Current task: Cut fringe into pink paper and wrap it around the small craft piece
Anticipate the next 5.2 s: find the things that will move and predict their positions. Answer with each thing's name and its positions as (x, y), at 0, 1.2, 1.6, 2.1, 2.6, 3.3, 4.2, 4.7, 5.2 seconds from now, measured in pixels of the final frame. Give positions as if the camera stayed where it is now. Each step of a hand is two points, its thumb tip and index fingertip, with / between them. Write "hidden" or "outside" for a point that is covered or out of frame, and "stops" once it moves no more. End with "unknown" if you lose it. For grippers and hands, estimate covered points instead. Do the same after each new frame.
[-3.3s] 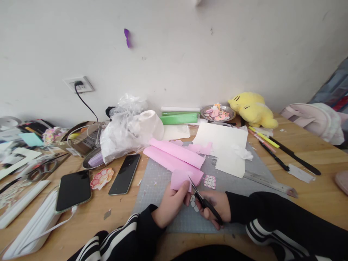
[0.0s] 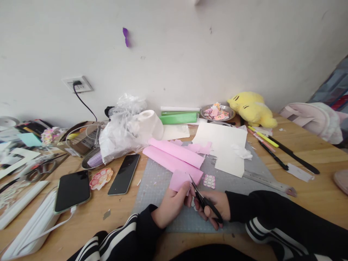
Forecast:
black-handled scissors: (202, 199) (203, 199) (202, 198) (203, 199) (202, 198) (202, 199) (201, 197) (201, 196) (204, 190)
right hand: (202, 211)/(197, 207) (202, 216)/(198, 208) (202, 213)/(198, 208) (206, 216)/(199, 208) (199, 214)/(197, 207) (203, 214)/(198, 207) (203, 216)/(196, 207) (201, 213)/(199, 207) (205, 206)/(197, 200)

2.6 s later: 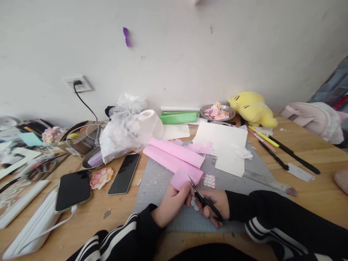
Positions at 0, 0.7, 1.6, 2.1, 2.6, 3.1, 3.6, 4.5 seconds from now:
black-handled scissors: (202, 198) (203, 199) (201, 197) (201, 195) (204, 190) (213, 173) (214, 173) (215, 168)
small pink paper piece: (181, 180) (180, 180) (180, 181) (179, 181) (180, 180) (187, 181) (198, 177) (196, 176)
left hand: (193, 180)/(194, 196) (192, 180)/(193, 196) (193, 180)/(195, 197) (192, 180)/(193, 196) (192, 178)/(195, 192) (200, 186)/(199, 189) (199, 185)/(197, 196) (202, 189)/(202, 193)
right hand: (199, 213)/(197, 206) (203, 214)/(198, 207) (203, 215)/(196, 207) (201, 213)/(199, 207) (205, 206)/(198, 199) (200, 188)/(205, 180) (198, 187)/(203, 179) (200, 179)/(206, 176)

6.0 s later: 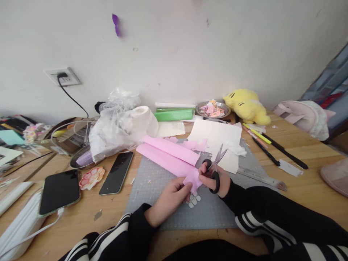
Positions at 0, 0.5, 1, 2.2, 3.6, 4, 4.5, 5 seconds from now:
black-handled scissors: (213, 167) (213, 160) (211, 163) (217, 155) stops
small pink paper piece: (192, 179) (195, 181) (194, 182) (187, 171) (194, 185) (193, 188) stops
white flower-shaped craft piece: (193, 199) (193, 199) (193, 199) (193, 199) (200, 176) (197, 190) (195, 186) (195, 188)
left hand: (193, 183)/(191, 196) (193, 184)/(190, 196) (195, 185)/(193, 196) (187, 174)/(185, 176) (197, 186)/(197, 192) (195, 183)/(199, 193) (199, 184)/(200, 191) (198, 191)/(198, 193)
right hand: (199, 177)/(204, 172) (199, 171)/(205, 166) (196, 178)/(202, 171) (194, 200)/(197, 184) (201, 173)/(201, 181) (197, 190)/(203, 192) (194, 187)/(201, 185) (193, 184)/(200, 183)

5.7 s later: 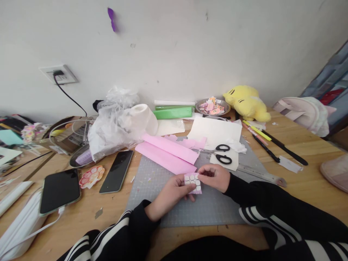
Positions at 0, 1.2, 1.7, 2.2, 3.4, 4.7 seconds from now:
small pink paper piece: (193, 184) (192, 187) stops
white flower-shaped craft piece: (192, 182) (192, 187) stops
right hand: (197, 177)/(197, 178) (194, 175)/(197, 179) (194, 177)/(196, 181) (194, 180)/(196, 182) (194, 182)/(196, 183) (196, 186)/(196, 183)

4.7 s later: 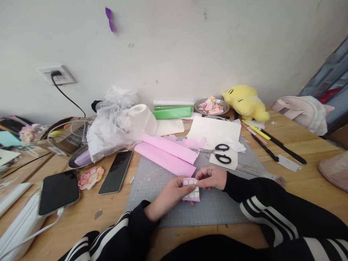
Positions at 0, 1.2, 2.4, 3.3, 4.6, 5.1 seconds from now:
left hand: (199, 186)/(199, 190) (199, 191)/(196, 194) (197, 184)/(195, 189) (197, 185)/(194, 189) (198, 186)/(193, 195) (196, 183)/(194, 188)

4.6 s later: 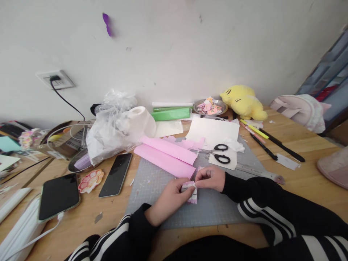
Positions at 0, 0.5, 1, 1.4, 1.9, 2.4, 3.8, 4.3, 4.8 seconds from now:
left hand: (197, 187)/(192, 195) (195, 184)/(193, 189) (194, 183)/(192, 190) (195, 187)/(196, 191) (194, 183)/(193, 188) (196, 184)/(195, 189) (195, 186)/(192, 193) (195, 187)/(193, 193) (196, 186)/(194, 191)

